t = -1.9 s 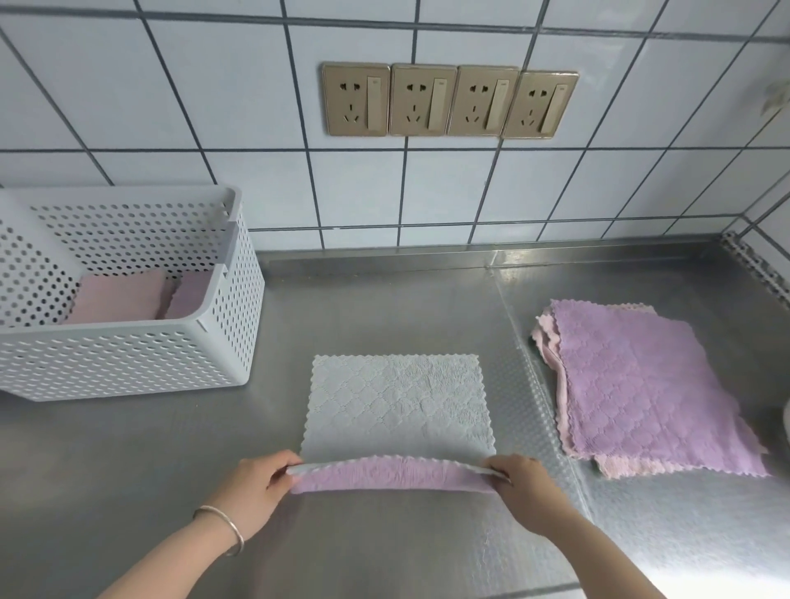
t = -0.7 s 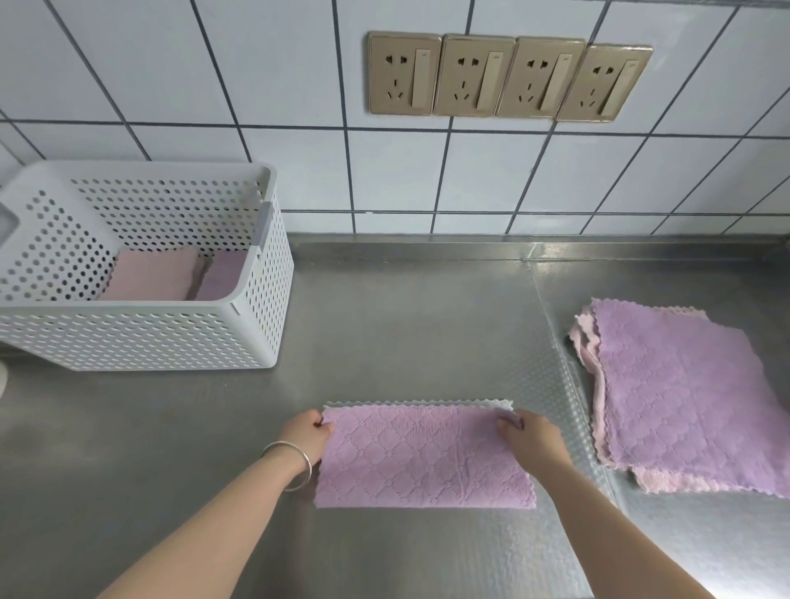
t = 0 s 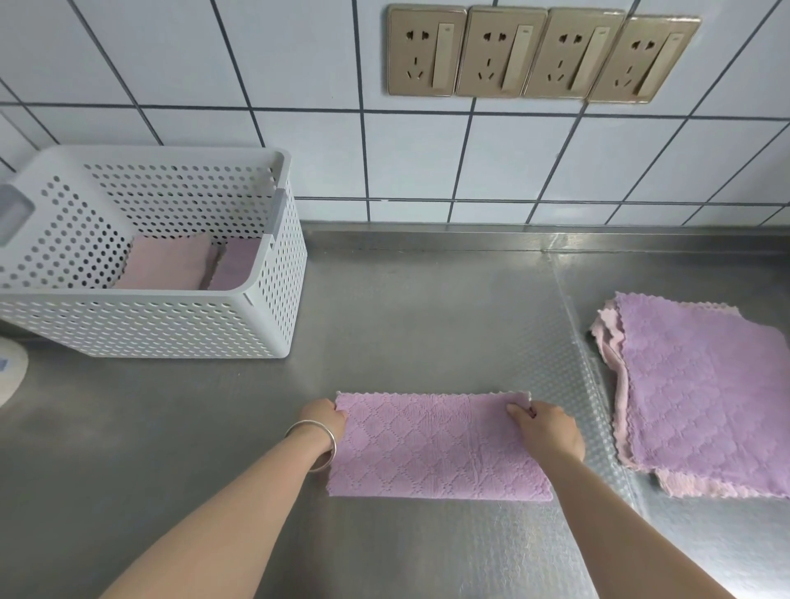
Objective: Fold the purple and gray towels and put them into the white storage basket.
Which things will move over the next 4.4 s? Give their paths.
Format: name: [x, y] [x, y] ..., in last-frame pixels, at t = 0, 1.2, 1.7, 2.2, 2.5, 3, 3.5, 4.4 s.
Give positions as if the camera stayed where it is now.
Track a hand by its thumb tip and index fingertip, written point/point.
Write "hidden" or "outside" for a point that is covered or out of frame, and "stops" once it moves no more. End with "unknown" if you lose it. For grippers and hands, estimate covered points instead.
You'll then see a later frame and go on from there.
purple and gray towel: [436, 446] [435, 446] [436, 446] [436, 446] [436, 446] [436, 446] [436, 448] [384, 447]
left hand: [337, 411]/[330, 419] [343, 421]/[347, 422] [348, 435]/[352, 405] [410, 457]/[408, 418] [408, 456]/[403, 418] [462, 462]/[448, 419] [482, 445]/[463, 401] [352, 412]/[351, 431]
right hand: [515, 402]/[520, 420] [530, 419]/[528, 435] [509, 422]/[523, 391] [445, 462]/[456, 423] [492, 457]/[512, 425] [538, 454]/[553, 433] [530, 454]/[530, 438] [426, 487]/[409, 434]

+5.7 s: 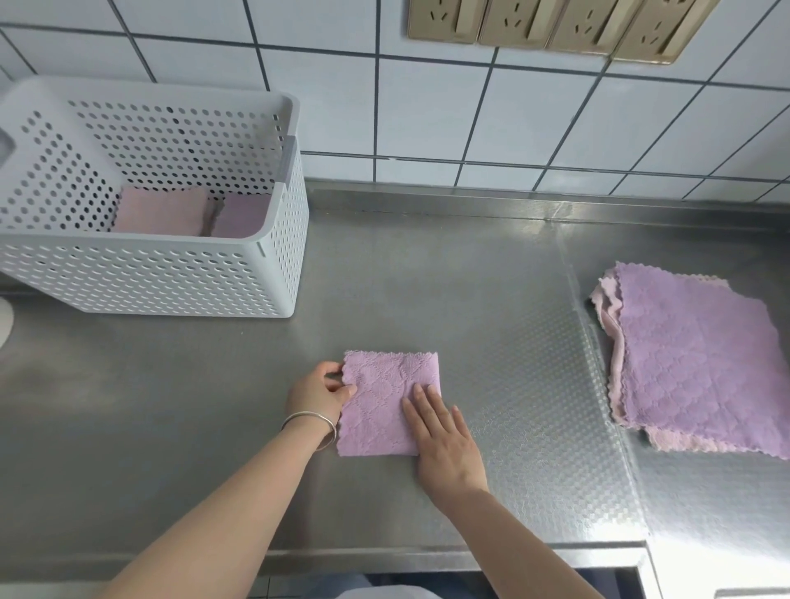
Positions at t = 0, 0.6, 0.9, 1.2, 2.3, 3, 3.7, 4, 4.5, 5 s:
purple and gray towel: [389, 403] [391, 405] [391, 405] [391, 405] [385, 337] [137, 156] [159, 216] [157, 220] [160, 217] [153, 220]
left hand: [354, 387]/[345, 371] [391, 407]/[381, 365] [394, 407]/[384, 363] [392, 405]/[384, 368] [336, 303]/[341, 335] [67, 116]/[75, 139] [111, 189]/[113, 210] [112, 190]/[109, 204] [166, 238]/[170, 209] [169, 253]/[167, 200]
right hand: [429, 445]/[411, 397] [409, 402]/[426, 372] [407, 402]/[425, 367] [405, 400]/[425, 369] [428, 310]/[411, 329] [171, 138]/[182, 164] [198, 213]/[202, 219] [188, 215]/[210, 222] [165, 219]/[180, 193] [180, 243]/[190, 199]

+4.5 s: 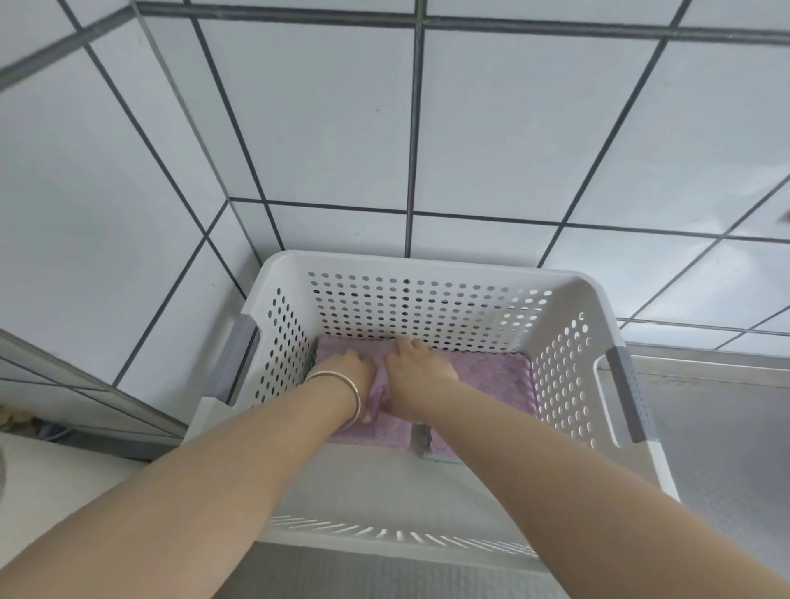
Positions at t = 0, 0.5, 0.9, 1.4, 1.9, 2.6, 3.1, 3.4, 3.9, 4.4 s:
left hand: [369, 410]/[364, 364] [364, 422]/[357, 349] [391, 356]/[383, 345] outside/[754, 552] outside outside outside outside outside outside
right hand: [381, 396]/[388, 355] [382, 415]/[386, 353] [405, 378]/[409, 361] outside outside outside outside outside outside outside

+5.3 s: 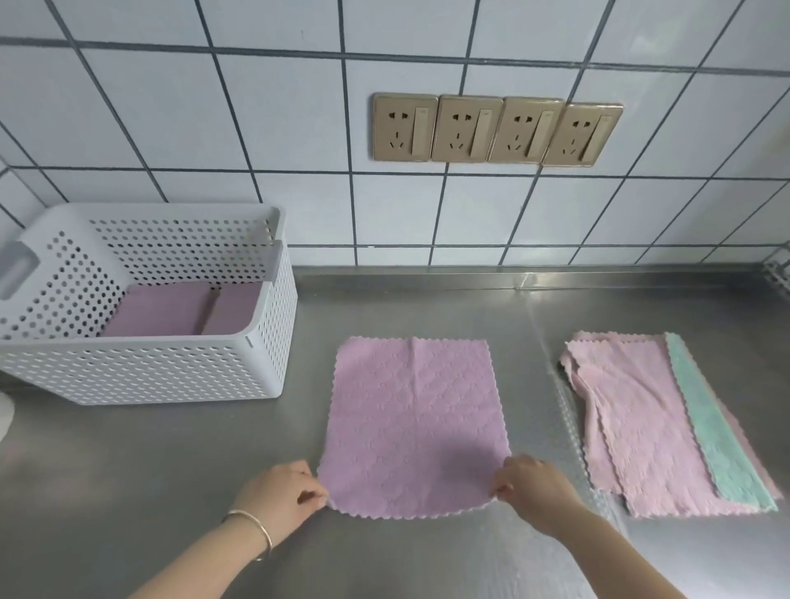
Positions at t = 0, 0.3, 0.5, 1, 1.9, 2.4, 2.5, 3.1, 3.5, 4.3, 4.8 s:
purple and gray towel: [415, 424] [419, 439] [419, 439] [420, 439] [417, 434] [417, 434] [417, 434] [417, 434] [417, 434] [417, 425] [416, 451]
left hand: [327, 490]/[324, 513] [350, 485]/[345, 495] [333, 390]/[333, 386] [344, 351]/[345, 369] [398, 390]/[389, 377] [377, 372]/[352, 362] [378, 374]/[355, 366] [362, 475]/[344, 430] [377, 520]/[360, 474] [329, 488]/[352, 479] [314, 499]/[336, 494]
right hand: [497, 481]/[487, 482] [475, 501]/[483, 496] [491, 414]/[490, 422] [495, 376]/[486, 381] [408, 396]/[408, 380] [455, 369]/[471, 349] [455, 374]/[469, 364] [478, 479]/[499, 451] [481, 485]/[506, 467] [515, 495]/[495, 484] [517, 511]/[521, 522]

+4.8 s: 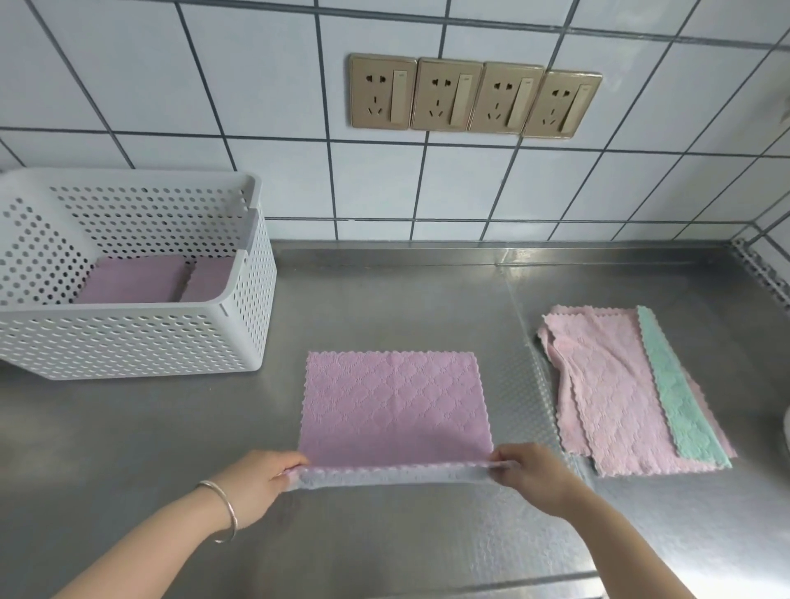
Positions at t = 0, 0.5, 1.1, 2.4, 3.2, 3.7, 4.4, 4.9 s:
purple and gray towel: [395, 420] [393, 444] [393, 430] [394, 426] [396, 426] [391, 427] stops
left hand: [293, 468]/[316, 462] [307, 432]/[311, 438] [308, 398]/[306, 393] [309, 421]/[313, 393] [333, 435]/[313, 397] [388, 456]/[380, 417] [366, 440]/[350, 411] [408, 455]/[396, 408]
right hand: [491, 472]/[495, 482] [488, 440]/[489, 451] [470, 394]/[478, 408] [473, 393]/[476, 407] [490, 438]/[495, 439] [402, 432]/[402, 404] [438, 434]/[456, 412] [475, 418]/[486, 407]

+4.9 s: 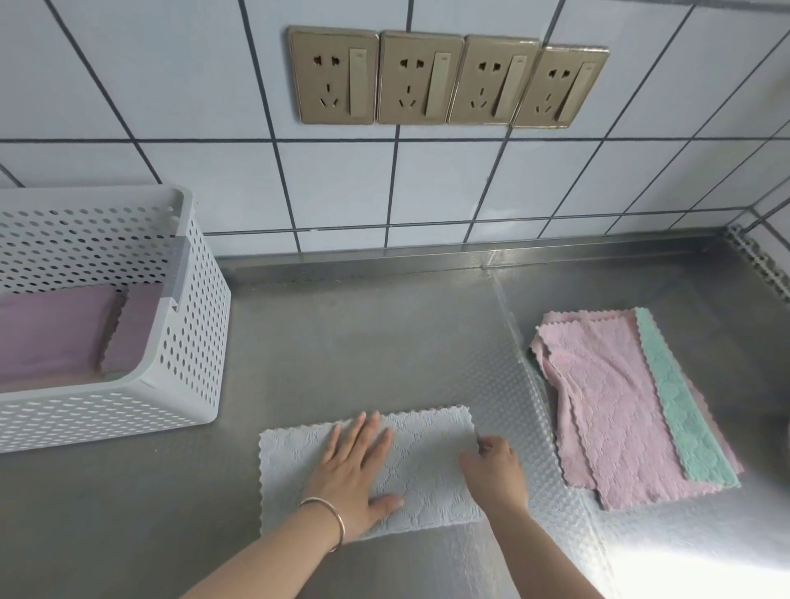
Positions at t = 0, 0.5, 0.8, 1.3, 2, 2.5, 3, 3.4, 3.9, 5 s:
purple and gray towel: [373, 474] [372, 475] [374, 478] [329, 478] [316, 485] [318, 483] [324, 483] [324, 483] [324, 483] [338, 514]
left hand: [396, 507]/[379, 445] [405, 491]/[390, 425] [408, 500]/[387, 412] [339, 460]/[332, 488] [262, 467]/[259, 495] [267, 475]/[262, 462] [316, 482]/[302, 438] [326, 490]/[311, 440] [321, 488]/[306, 441] [295, 505]/[297, 520]
right hand: [469, 457]/[480, 439] [461, 481]/[462, 482] [439, 478]/[447, 478] [338, 535]/[345, 492] [363, 557]/[337, 482] [364, 537]/[346, 476] [344, 469]/[351, 432] [342, 463]/[355, 415] [342, 472]/[355, 429] [371, 510]/[364, 511]

